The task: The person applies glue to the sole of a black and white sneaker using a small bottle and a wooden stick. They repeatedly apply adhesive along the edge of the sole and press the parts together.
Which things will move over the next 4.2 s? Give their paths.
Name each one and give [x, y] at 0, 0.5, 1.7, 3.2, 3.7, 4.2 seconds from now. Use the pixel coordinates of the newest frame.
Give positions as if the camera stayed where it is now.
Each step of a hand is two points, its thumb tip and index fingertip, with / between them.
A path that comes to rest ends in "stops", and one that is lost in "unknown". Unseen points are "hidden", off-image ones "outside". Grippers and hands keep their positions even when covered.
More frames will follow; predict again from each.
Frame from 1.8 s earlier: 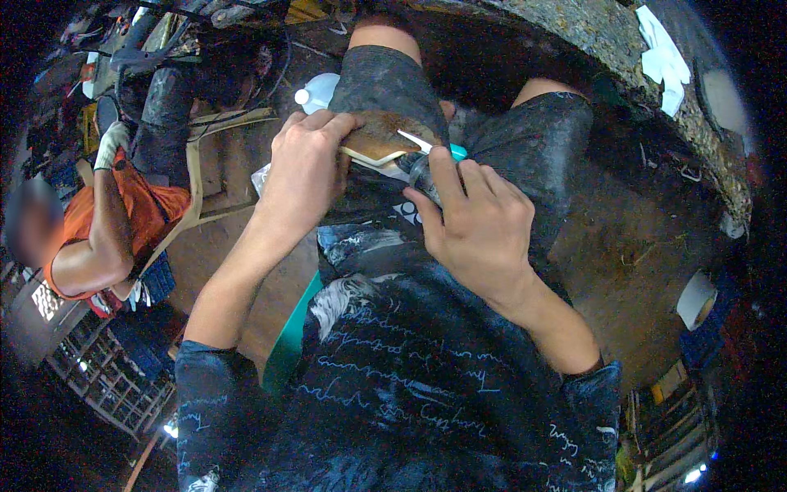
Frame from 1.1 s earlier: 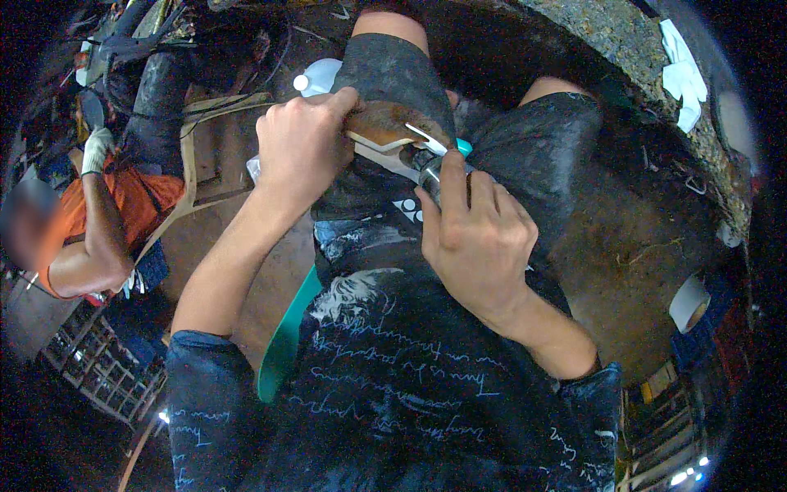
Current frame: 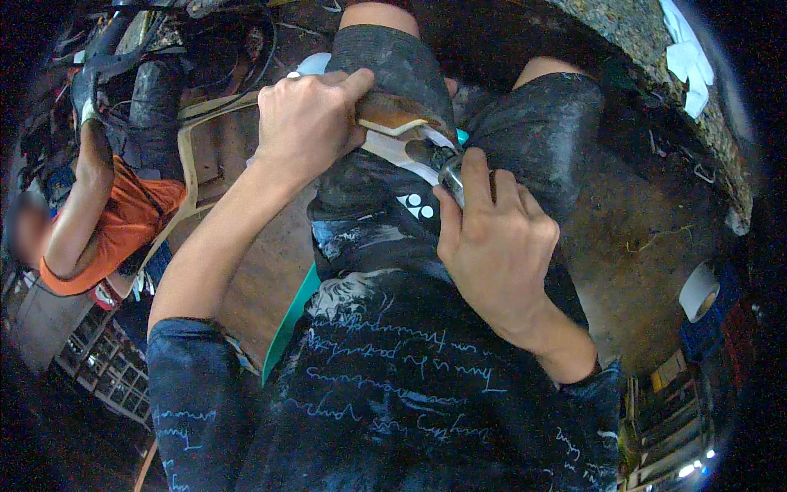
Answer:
black and white sneaker with brown sole: [396, 156] [397, 155] [398, 168] [410, 178] [372, 184] [435, 137]
small glue bottle with long nozzle: [454, 182] [458, 183] [458, 198] [517, 166] [529, 151] [570, 39]
left hand: [346, 123]/[360, 85] [348, 117]/[353, 95] [364, 127]/[374, 93] [374, 117]/[356, 77] [247, 136]/[311, 98] [436, 64]/outside
right hand: [452, 189]/[474, 155] [451, 191]/[479, 160] [460, 211]/[480, 172] [488, 172]/[508, 133] [513, 153]/[527, 121] [462, 106]/outside

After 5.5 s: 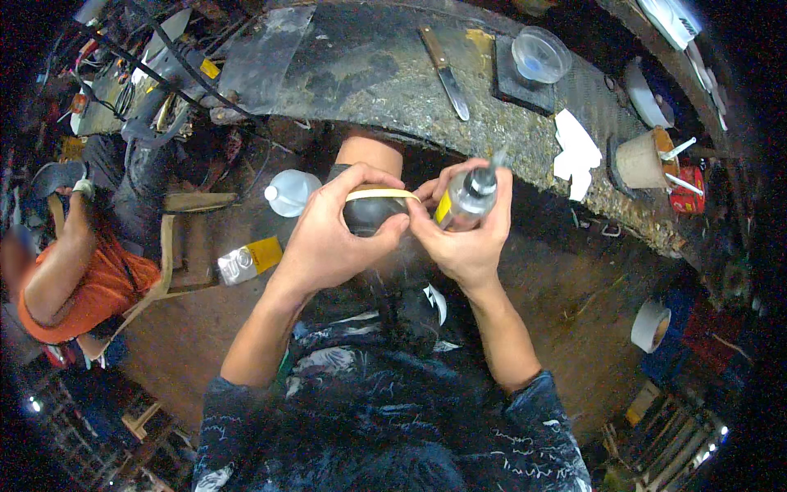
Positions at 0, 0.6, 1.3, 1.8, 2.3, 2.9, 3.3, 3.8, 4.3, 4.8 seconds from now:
black and white sneaker with brown sole: [391, 261] [397, 276] [392, 264] [394, 264] [393, 263] [392, 261] [387, 265] [385, 269] [388, 268] [366, 270]
small glue bottle with long nozzle: [466, 200] [484, 215] [451, 215] [456, 206] [459, 198] [468, 195] [458, 198] [458, 199] [451, 185] [443, 237]
left hand: [404, 222]/[398, 188] [408, 249]/[410, 207] [370, 244]/[381, 209] [379, 239]/[378, 207] [332, 172]/[389, 201] [379, 188]/[393, 189] [370, 194]/[384, 191] [367, 197]/[383, 191] [372, 200]/[389, 190] [301, 228]/[343, 194]
right hand: [410, 200]/[461, 169] [412, 215]/[474, 174] [406, 219]/[448, 180] [403, 215]/[446, 181] [396, 201]/[449, 170] [395, 189]/[459, 168] [384, 189]/[451, 172] [382, 190]/[449, 171] [390, 196]/[439, 164] [385, 237]/[428, 206]

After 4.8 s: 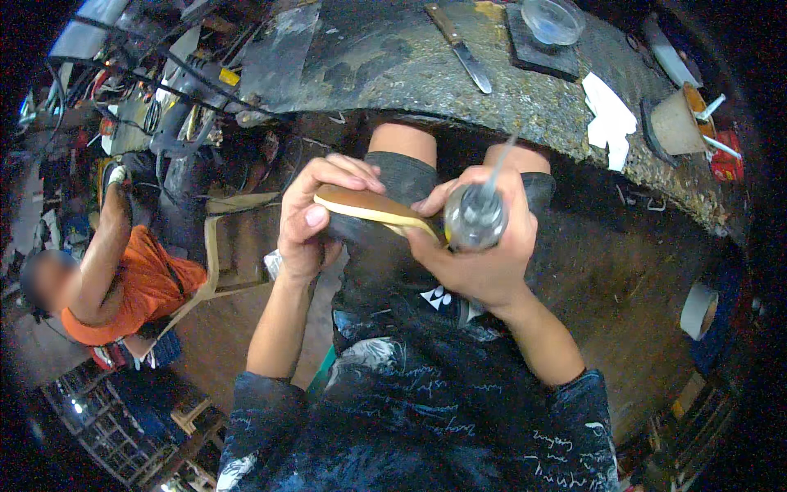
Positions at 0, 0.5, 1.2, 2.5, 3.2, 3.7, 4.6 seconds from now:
black and white sneaker with brown sole: [396, 256] [383, 263] [393, 272] [438, 255] [441, 253] [444, 251] [433, 247]
small glue bottle with long nozzle: [475, 216] [460, 218] [492, 241] [521, 248] [518, 256] [520, 244] [512, 217]
left hand: [325, 217]/[368, 180] [344, 254]/[341, 216] [314, 191]/[345, 181] [412, 243]/[426, 217] [425, 254]/[423, 236] [429, 252]/[426, 237] [433, 225]/[426, 193]
right hand: [416, 221]/[455, 185] [411, 244]/[431, 202] [436, 264]/[459, 231] [470, 256]/[497, 225] [465, 261]/[499, 238] [468, 254]/[500, 228] [487, 230]/[506, 192]

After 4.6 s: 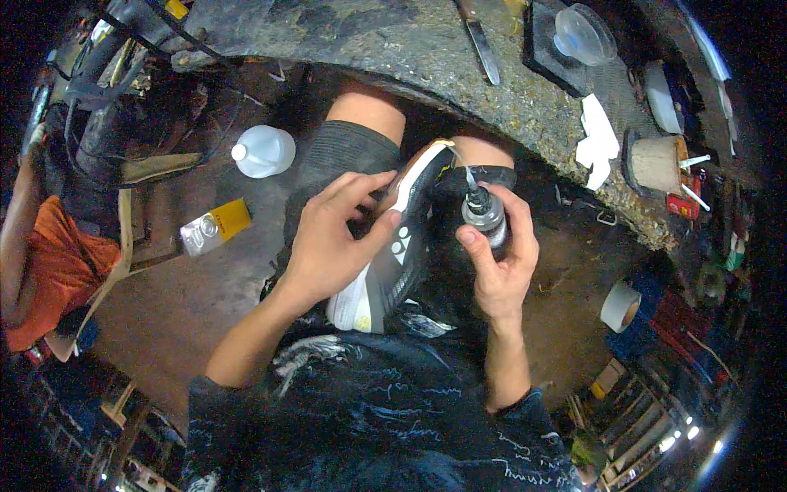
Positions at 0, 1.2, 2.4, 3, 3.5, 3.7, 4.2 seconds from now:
black and white sneaker with brown sole: [393, 240] [365, 249] [397, 276] [392, 280] [390, 281] stops
small glue bottle with long nozzle: [484, 218] outside hidden hidden hidden hidden hidden
knife with wooden handle: [476, 31] [476, 31] [515, 257] [502, 260] [497, 266] [490, 273] [484, 287]
left hand: [396, 216]/[390, 177] [387, 267]/[395, 180] [397, 302]/[435, 227] [401, 303]/[438, 226] [403, 301]/[433, 227] stops
right hand: [457, 229]/[483, 191] [414, 12]/outside [491, 281]/[494, 253] [469, 278]/[479, 256] [461, 263]/[466, 260] [458, 271]/[465, 264] [453, 280]/[486, 277]

